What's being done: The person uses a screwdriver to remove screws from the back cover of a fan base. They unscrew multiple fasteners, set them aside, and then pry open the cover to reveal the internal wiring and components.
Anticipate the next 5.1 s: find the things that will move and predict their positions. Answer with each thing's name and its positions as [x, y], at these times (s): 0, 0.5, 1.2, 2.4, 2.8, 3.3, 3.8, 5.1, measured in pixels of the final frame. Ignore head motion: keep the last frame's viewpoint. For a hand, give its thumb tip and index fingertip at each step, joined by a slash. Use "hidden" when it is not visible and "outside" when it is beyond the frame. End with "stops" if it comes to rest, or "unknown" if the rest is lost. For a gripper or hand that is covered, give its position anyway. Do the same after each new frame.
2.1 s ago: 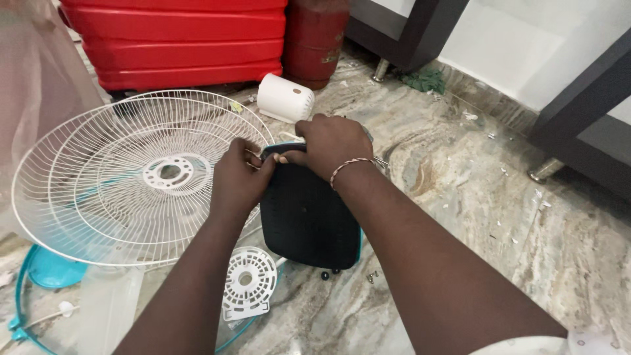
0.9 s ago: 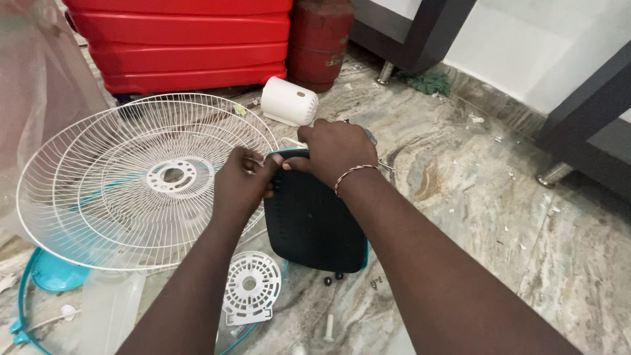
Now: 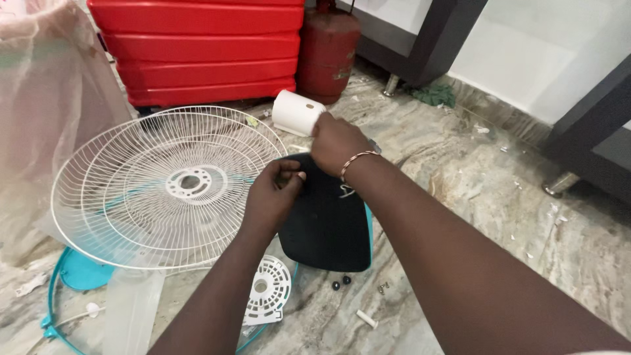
teal fan base with motor: [367, 213] [367, 213] [328, 203] stops
yellow screwdriver: hidden [323, 152] hidden [257, 180] stops
left hand: [303, 176]/[297, 167] [323, 168]/[328, 172] [244, 173]/[227, 161] [251, 187]/[255, 176] [253, 185]/[256, 178] [255, 186]/[256, 174] [257, 179]/[257, 176] [259, 178]/[254, 171]
right hand: [318, 136]/[321, 130] [311, 129]/[316, 121] [308, 155]/[314, 139] [308, 159]/[314, 138] [308, 160]/[314, 138] [307, 162]/[314, 138] stops

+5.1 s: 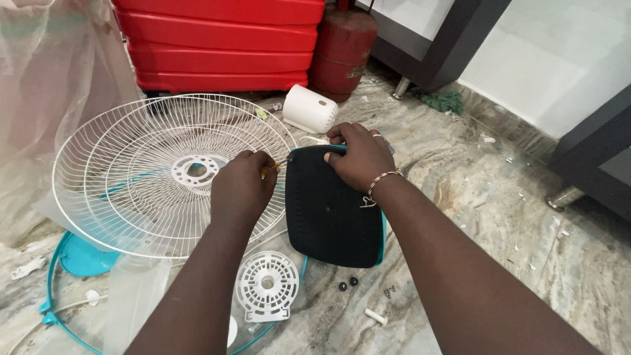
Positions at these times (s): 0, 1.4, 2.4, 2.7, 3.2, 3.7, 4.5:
yellow screwdriver: [271, 169] [276, 167] [276, 167] [274, 168] [264, 167] [277, 156] [318, 196]
left hand: [275, 170]/[270, 164] [275, 170]/[265, 178] [277, 170]/[266, 172] [277, 168]/[267, 172] [287, 183]/[261, 181] [292, 161]/[279, 158] [337, 215]/[326, 216]
right hand: [327, 160]/[332, 139] [324, 161]/[330, 137] [324, 162]/[332, 138] [325, 161]/[332, 138] [323, 162]/[330, 137] [322, 161]/[329, 137] [340, 160]/[342, 136]

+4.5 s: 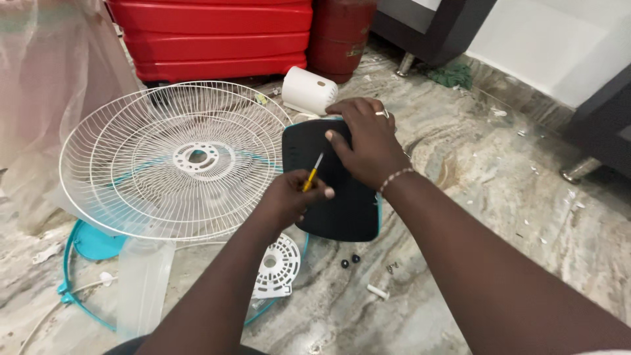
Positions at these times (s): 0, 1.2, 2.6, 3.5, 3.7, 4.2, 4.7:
black fan base cover: [328, 180] [334, 178] [334, 178] [338, 191] stops
teal fan base with motor: [342, 171] [374, 157] [374, 157] [370, 169] [370, 169] [371, 170] [370, 178]
yellow screwdriver: [312, 176] [340, 235] [332, 190] [334, 150] [328, 147] [330, 150] [333, 150]
left hand: [331, 194]/[321, 196] [356, 266]/[352, 258] [334, 201]/[324, 191] [329, 154]/[322, 147] [321, 151]/[317, 143] [324, 155]/[319, 147] [324, 156]/[321, 149]
right hand: [330, 137]/[331, 113] [366, 265]/[362, 258] [401, 172]/[403, 138] [359, 156]/[349, 123] stops

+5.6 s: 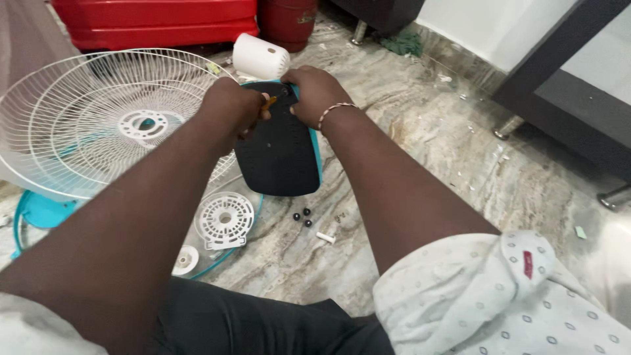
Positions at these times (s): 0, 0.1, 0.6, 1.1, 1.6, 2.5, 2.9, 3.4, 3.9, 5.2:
teal fan base with motor: [311, 135] [312, 136] [317, 153] [319, 157] [320, 158] [317, 154] stops
yellow screwdriver: [270, 102] [276, 104] [274, 104] [276, 105] [284, 101] [263, 117] [276, 105] stops
left hand: [268, 96]/[262, 115] [278, 107]/[264, 123] [270, 108]/[259, 114] [278, 112]/[265, 105] [280, 99]/[263, 113] [272, 103]/[276, 114] [271, 106]/[261, 109] [270, 111]/[265, 111] [272, 108]/[256, 104] [274, 105]/[265, 109]

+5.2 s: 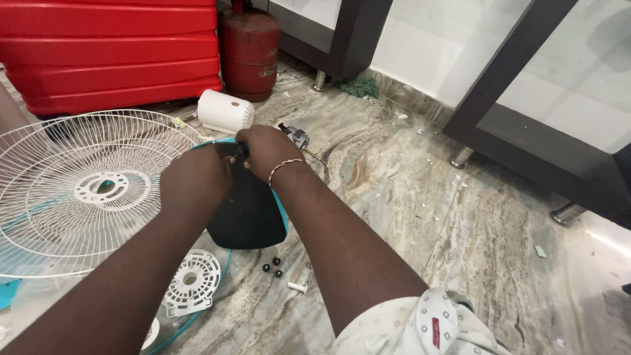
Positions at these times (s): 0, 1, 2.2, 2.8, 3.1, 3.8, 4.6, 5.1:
teal fan base with motor: [277, 199] [278, 200] [277, 199] [272, 197] [267, 190] stops
yellow screwdriver: [234, 157] [233, 158] [213, 136] [230, 140] [219, 172] [208, 156] [218, 170] [224, 179]
left hand: [229, 161]/[221, 165] [230, 160]/[222, 171] [237, 151]/[230, 149] [241, 141]/[233, 164] [228, 139]/[238, 161] [238, 151]/[233, 160] [242, 145]/[235, 163] [227, 145]/[237, 168]
right hand: [249, 165]/[241, 143] [250, 166]/[241, 142] [247, 159]/[240, 144] [246, 147]/[235, 142] [241, 161]/[233, 139] [241, 160]/[232, 140] [254, 149]/[236, 139] [249, 164]/[236, 140]

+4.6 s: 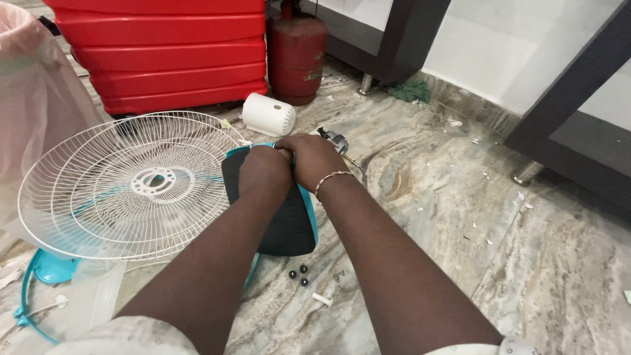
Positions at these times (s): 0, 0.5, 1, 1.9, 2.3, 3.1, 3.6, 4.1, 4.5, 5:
black fan base cover: [274, 205] [278, 207] [276, 206] [271, 202] [268, 230] [265, 222] stops
teal fan base with motor: [305, 197] [305, 197] [306, 195] [298, 178] [269, 169] [277, 161] stops
yellow screwdriver: [261, 175] [266, 183] [267, 176] [243, 181] [241, 210] [280, 236] [284, 239] [283, 232] [284, 231] [239, 214]
black rubber foot: hidden hidden hidden hidden hidden [309, 242] [314, 247] [334, 255] [329, 253] [322, 250]
left hand: [284, 151]/[277, 169] [271, 151]/[279, 173] [290, 159]/[280, 171] [260, 190]/[246, 186] [259, 208]/[245, 204] [307, 239]/[301, 235] [311, 246]/[305, 243] [307, 237]/[299, 247] [305, 237]/[298, 249] [255, 218]/[247, 222]
right hand: [295, 156]/[279, 146] [289, 170]/[278, 146] [291, 172]/[279, 145] [285, 172]/[279, 141] [288, 179]/[280, 137] [313, 255]/[312, 247] [314, 249]/[311, 245] [334, 253]/[334, 255] [354, 265]/[349, 255] [325, 259]/[321, 249]

